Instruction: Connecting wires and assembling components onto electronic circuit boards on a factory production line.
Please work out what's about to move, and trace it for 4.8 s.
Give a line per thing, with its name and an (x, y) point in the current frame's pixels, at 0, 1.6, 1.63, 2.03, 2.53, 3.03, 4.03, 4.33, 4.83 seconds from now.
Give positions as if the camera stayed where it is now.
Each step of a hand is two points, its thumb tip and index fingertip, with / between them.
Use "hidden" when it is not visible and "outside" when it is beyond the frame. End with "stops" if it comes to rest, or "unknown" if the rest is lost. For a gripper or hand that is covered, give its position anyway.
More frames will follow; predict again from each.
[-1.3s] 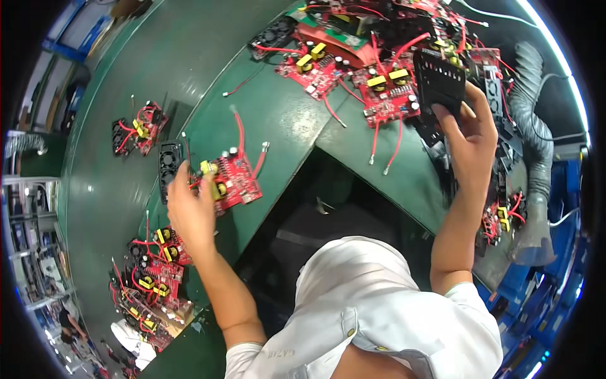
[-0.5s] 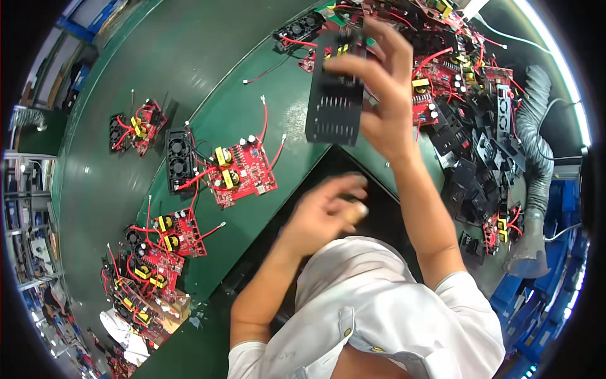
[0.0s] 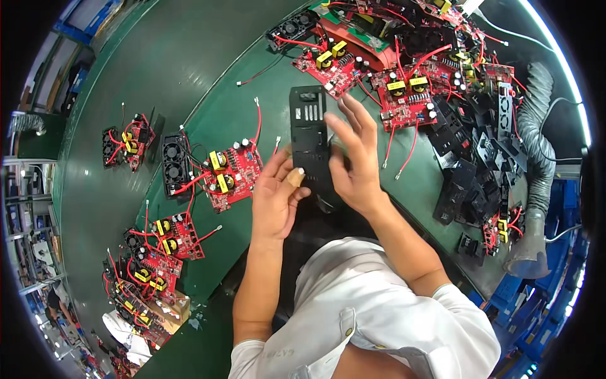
black slotted end panel: (309, 137) (329, 106) (328, 108) (322, 109) (319, 123) (324, 120) (306, 109) (296, 106) (296, 106)
left hand: (297, 171)/(290, 143) (295, 122)/(295, 110) (296, 123)/(295, 112) (294, 125)/(297, 115) (299, 130)/(300, 123) (270, 105)/(262, 94) (254, 102)/(257, 92) (277, 136)/(280, 125) (271, 133)/(275, 123)
right hand: (333, 147)/(324, 118) (330, 112)/(319, 100) (330, 112)/(319, 100) (322, 120)/(316, 103) (315, 136)/(320, 106) (320, 132)/(323, 108) (302, 120)/(302, 106) (294, 112)/(286, 107) (295, 110)/(287, 106)

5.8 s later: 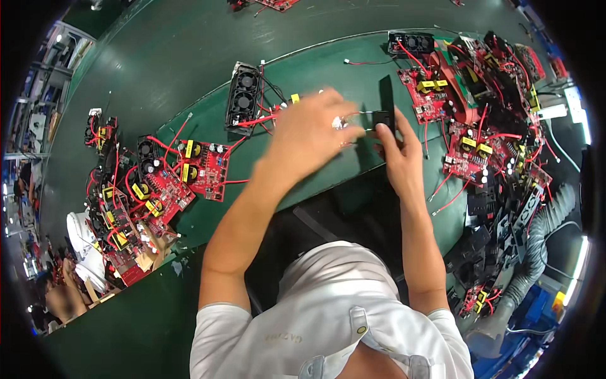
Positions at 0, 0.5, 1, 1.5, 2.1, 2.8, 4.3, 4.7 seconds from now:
red circuit board with yellow transformers: (287, 112) (287, 112) (287, 112) (319, 129) (306, 120) (319, 122) (329, 111) (329, 111)
black slotted end panel: (386, 112) (399, 117) (399, 117) (399, 117) (399, 117) (399, 117) (359, 105) (363, 108)
black dual fan panel: (244, 98) (294, 99) (276, 91) (284, 70) stops
left hand: (343, 124)/(338, 107) (263, 117)/(264, 86) (249, 115)/(247, 85) (264, 114)/(264, 98) (267, 105)/(260, 95) (309, 110)/(305, 92) (344, 140)/(352, 132) (345, 142)/(351, 135)
right hand: (379, 127)/(385, 107) (285, 93)/(280, 87) (281, 93)/(281, 95) (333, 112)/(336, 109) (325, 132)/(326, 127) (341, 93)/(335, 88) (366, 138)/(364, 125) (369, 140)/(375, 123)

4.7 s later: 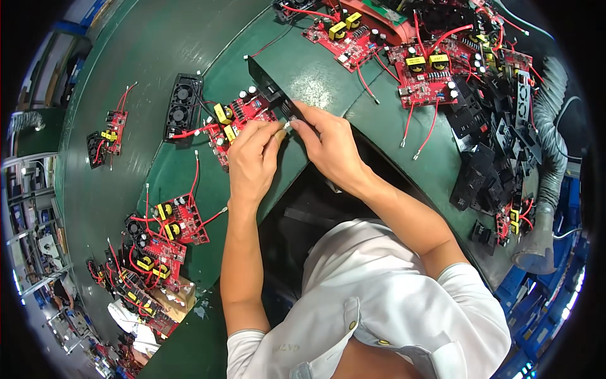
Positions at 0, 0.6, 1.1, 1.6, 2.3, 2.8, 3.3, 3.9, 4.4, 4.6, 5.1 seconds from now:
red circuit board with yellow transformers: (237, 121) (237, 121) (237, 121) (237, 121) (237, 121) (237, 121) (237, 121) (153, 106) (130, 122) stops
black slotted end panel: (275, 93) (304, 81) (305, 74) (296, 86) (280, 92) (276, 92) (288, 92) (192, 99) (161, 114) stops
black dual fan panel: (184, 108) (184, 108) (184, 108) (184, 108) (184, 108) (184, 108) (184, 108) (112, 114) (110, 124) stops
red circuit board with fan: (114, 133) (114, 133) (114, 133) (114, 133) (114, 133) (114, 133) (114, 133) (114, 133) (114, 205) (105, 202) (100, 106)
left hand: (275, 136)/(278, 125) (310, 127)/(305, 121) (304, 122)/(285, 82) (284, 137)/(281, 126) (286, 131)/(282, 124) (285, 134)/(283, 125) (274, 125)/(262, 111) (116, 107)/(101, 114) (108, 212)/(106, 208) (101, 216)/(98, 214) (82, 121)/(81, 117)
right hand: (295, 121)/(293, 101) (321, 111)/(318, 96) (311, 113)/(311, 109) (294, 128)/(296, 119) (305, 123)/(299, 101) (305, 128)/(298, 102) (309, 124)/(304, 103) (293, 116)/(283, 95) (289, 135)/(277, 116) (273, 136)/(265, 117) (388, 139)/(382, 122)

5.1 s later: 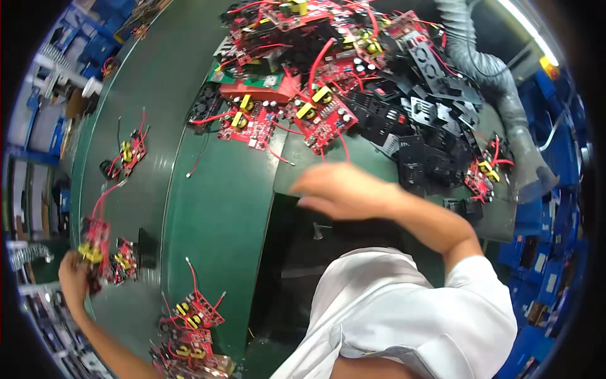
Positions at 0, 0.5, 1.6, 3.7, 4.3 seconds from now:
red circuit board with fan: (94, 246) (165, 201) (179, 322) (179, 322) hidden
red circuit board with fan: (131, 153) (131, 153) (131, 153) (131, 153) (210, 230)
black slotted end panel: hidden hidden hidden (201, 62) (445, 157)
left hand: (83, 258)/(81, 255) (140, 207)/(137, 200) (212, 27)/(200, 9) (370, 186)/(407, 180) (206, 260)/(200, 253)
right hand: (308, 202)/(297, 190) (339, 174)/(333, 163) (425, 74)/(438, 40) (147, 17)/outside (450, 182)/(448, 153)

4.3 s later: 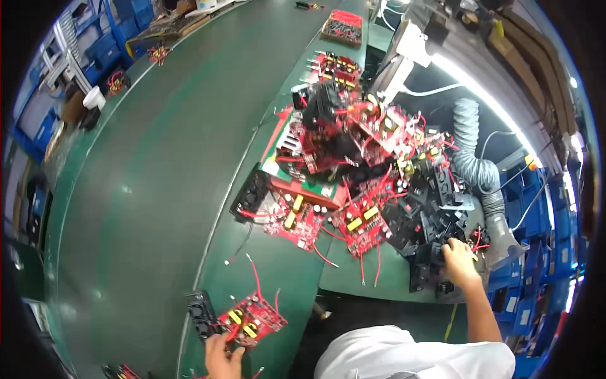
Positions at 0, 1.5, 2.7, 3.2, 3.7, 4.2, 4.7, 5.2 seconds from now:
red circuit board with fan: (251, 320) hidden outside stops
red circuit board with fan: (383, 125) (383, 125) (383, 125) (377, 122) (371, 108) (263, 303) (254, 318) (239, 311)
left hand: (240, 344)/(227, 336) (176, 225)/(166, 226) (158, 246)/(149, 245) (350, 99)/(354, 69) (324, 60)/(350, 49) (234, 319)/(229, 303) (252, 309)/(235, 295) (234, 278)/(227, 273)
right hand: (441, 270)/(442, 249) (344, 12)/(346, 12) outside (418, 274)/(412, 255) (462, 215)/(473, 196) (438, 186)/(445, 159) (459, 192)/(455, 170) (462, 194)/(461, 183)

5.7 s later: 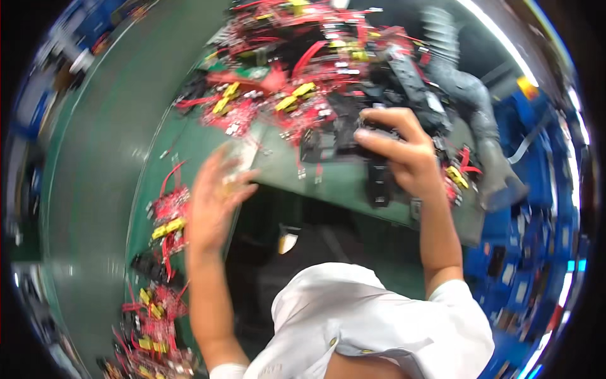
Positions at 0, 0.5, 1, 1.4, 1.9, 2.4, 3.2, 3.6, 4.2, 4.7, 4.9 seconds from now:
black slotted end panel: (346, 140) (231, 175) (230, 166) (217, 126) (213, 135) (208, 144) (203, 162) (208, 153) (197, 163) (196, 166) (193, 168)
left hand: (230, 181)/(224, 150) (225, 194)/(214, 184) (219, 186)/(202, 170) (194, 160)/(182, 150) (183, 166)/(180, 156) (188, 166)/(190, 156) (191, 168)/(190, 165) (190, 156)/(187, 146) (186, 188)/(185, 181) stops
right hand: (393, 154)/(359, 133) (232, 181)/(221, 144) (242, 151)/(226, 147) (210, 146)/(201, 124) (218, 146)/(207, 138) (211, 152)/(203, 139) (204, 174)/(196, 143) (207, 165)/(208, 149) (194, 164)/(191, 164) (193, 180)/(195, 157) (193, 179)/(195, 156)

